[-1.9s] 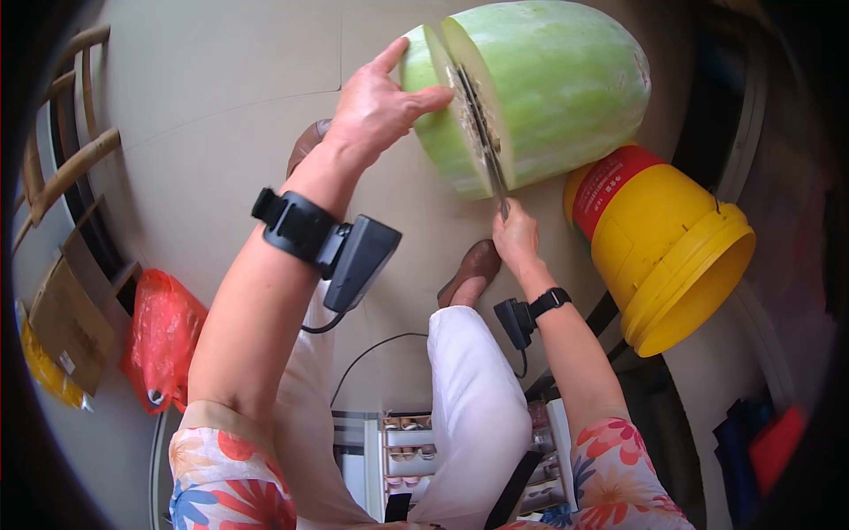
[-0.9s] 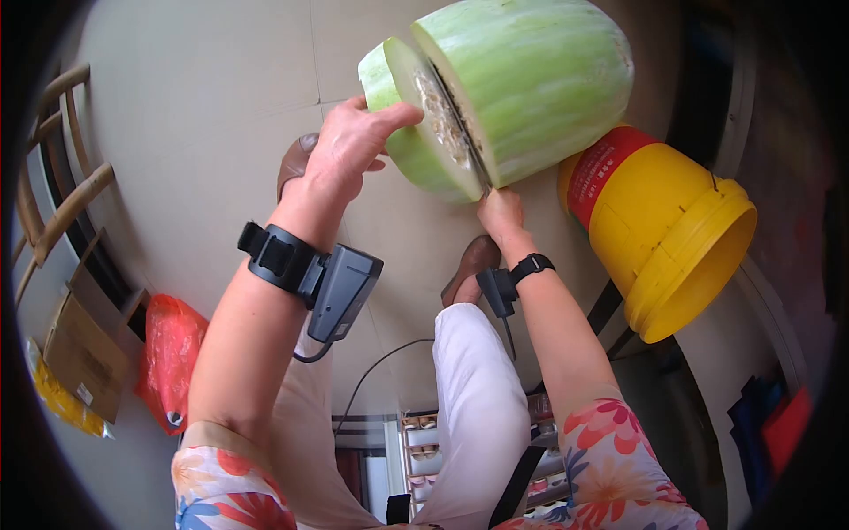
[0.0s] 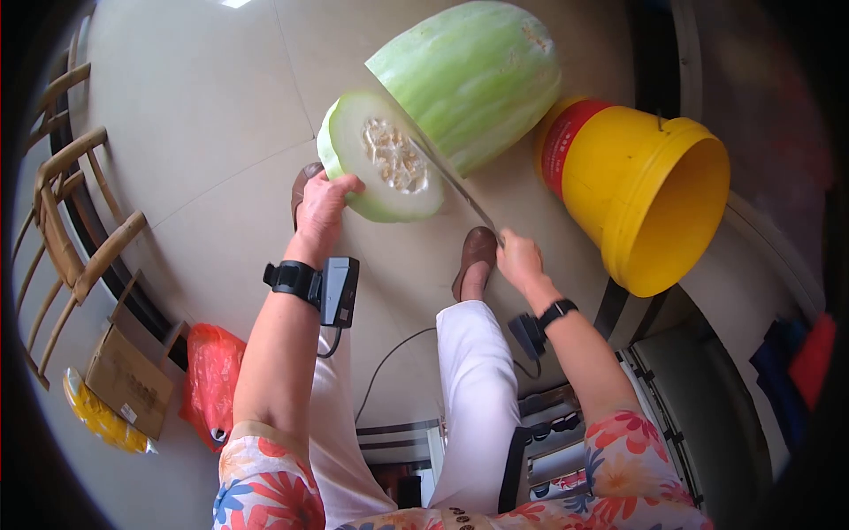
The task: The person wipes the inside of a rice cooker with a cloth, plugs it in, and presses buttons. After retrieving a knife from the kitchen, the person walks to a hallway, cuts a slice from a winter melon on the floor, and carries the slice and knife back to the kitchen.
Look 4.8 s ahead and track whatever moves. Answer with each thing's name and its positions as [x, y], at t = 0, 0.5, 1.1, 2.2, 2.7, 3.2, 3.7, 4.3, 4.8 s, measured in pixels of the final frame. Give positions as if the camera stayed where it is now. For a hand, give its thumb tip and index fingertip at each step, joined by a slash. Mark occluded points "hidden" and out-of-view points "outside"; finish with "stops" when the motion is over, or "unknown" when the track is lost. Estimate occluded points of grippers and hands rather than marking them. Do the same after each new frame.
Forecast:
winter melon slice: [382, 156] [261, 343] [324, 481] [424, 453] [403, 468] [390, 476] [375, 480] [365, 485] [356, 489]
steel kitchen knife: [464, 193] [569, 347] [573, 432] [323, 460] [302, 473] [305, 487] [312, 484] [323, 489] [314, 497]
left hand: [358, 184]/[361, 170] [236, 403]/[230, 360] [323, 502]/[312, 484] [444, 454]/[439, 457] [417, 471]/[416, 467] [404, 479]/[403, 475] [385, 483]/[384, 479] [375, 489]/[375, 486] [362, 492]/[361, 489]
right hand: [501, 248]/[501, 237] [593, 396]/[597, 388] [618, 464]/[621, 457] [343, 477]/[336, 470] [309, 487]/[303, 483] [300, 495]/[295, 492] [310, 490]/[305, 487] [322, 490]/[320, 488] [314, 496]/[315, 496]

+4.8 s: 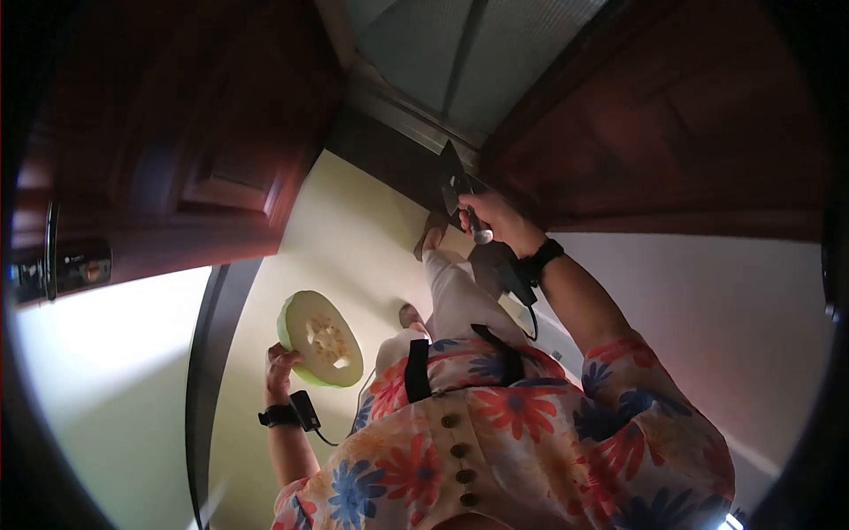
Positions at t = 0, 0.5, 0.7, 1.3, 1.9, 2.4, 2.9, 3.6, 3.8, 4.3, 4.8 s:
winter melon slice: [321, 339] [339, 354] [338, 347] [372, 339] [524, 83] [465, 66] [459, 39] [517, 12] outside outside outside
steel kitchen knife: [458, 185] [459, 191] [471, 174] [531, 137] [516, 37] outside [574, 29] [663, 57] [681, 55] [731, 80] [788, 171]
gray mesh door curtain: [458, 60] [483, 115] [496, 117] [382, 154] [171, 155] hidden hidden hidden hidden hidden hidden
left hand: [301, 356]/[304, 348] [315, 377]/[315, 361] [316, 373]/[316, 354] [351, 356]/[349, 337] [527, 73]/[518, 67] [453, 52]/[449, 58] [444, 22]/[436, 27] outside outside outside outside
right hand: [460, 198]/[462, 212] [464, 204]/[457, 198] [475, 188]/[467, 175] [544, 134]/[535, 123] outside [529, 1]/[525, 5] [585, 41]/[586, 44] [674, 72]/[675, 75] [691, 70]/[691, 73] [740, 97]/[739, 101] [791, 187]/[791, 189]

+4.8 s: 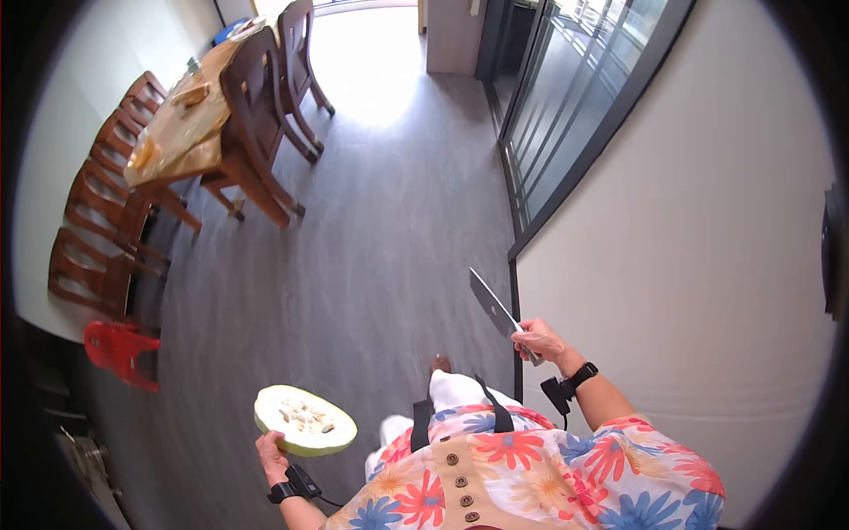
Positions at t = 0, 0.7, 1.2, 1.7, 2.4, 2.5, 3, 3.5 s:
winter melon slice: [305, 420] [305, 444] [299, 452] [296, 470] [383, 496] [403, 488] [604, 413] [736, 268]
steel kitchen knife: [497, 310] [503, 460] [453, 483] [429, 528] [500, 517] [523, 512] [646, 483] [772, 334]
left hand: [276, 432]/[275, 426] [283, 445]/[284, 436] [271, 451]/[274, 445] [273, 464]/[276, 460] [362, 490]/[371, 479] [386, 484]/[397, 470] [609, 402]/[604, 389] [737, 242]/[734, 236]
right hand: [514, 338]/[515, 342] [504, 485]/[503, 488] [454, 501]/[454, 502] outside [483, 527]/[481, 528] [502, 524]/[500, 525] [623, 500]/[620, 502] [758, 366]/[756, 371]

